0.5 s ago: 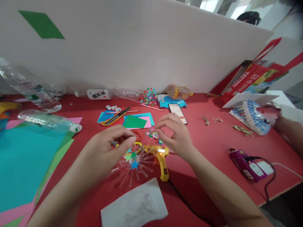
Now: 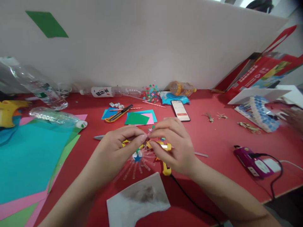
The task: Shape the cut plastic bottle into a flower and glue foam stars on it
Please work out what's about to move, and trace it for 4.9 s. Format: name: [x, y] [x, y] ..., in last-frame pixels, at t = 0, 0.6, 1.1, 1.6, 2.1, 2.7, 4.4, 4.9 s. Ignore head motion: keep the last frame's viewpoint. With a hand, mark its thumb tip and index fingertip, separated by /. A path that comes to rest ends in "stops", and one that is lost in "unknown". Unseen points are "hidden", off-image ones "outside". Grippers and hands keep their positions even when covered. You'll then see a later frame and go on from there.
yellow hot glue gun: [165, 152] [165, 152] [165, 152] [165, 152] [163, 149] [179, 131] [177, 135] hidden
small pink foam star: [147, 137] [149, 143] [149, 144] [148, 135] [129, 123] [124, 122] [131, 125] hidden
left hand: [146, 136]/[146, 145] [149, 140]/[147, 147] [149, 140]/[147, 147] [151, 135]/[148, 141] [132, 125]/[128, 127] [129, 124]/[125, 124] [131, 126]/[133, 129] [123, 126]/[122, 131]
right hand: [152, 140]/[150, 140] [152, 136]/[156, 143] [151, 139]/[154, 142] [150, 132]/[153, 137] [160, 154]/[169, 158] [181, 137]/[178, 140] [166, 143]/[165, 146] unknown

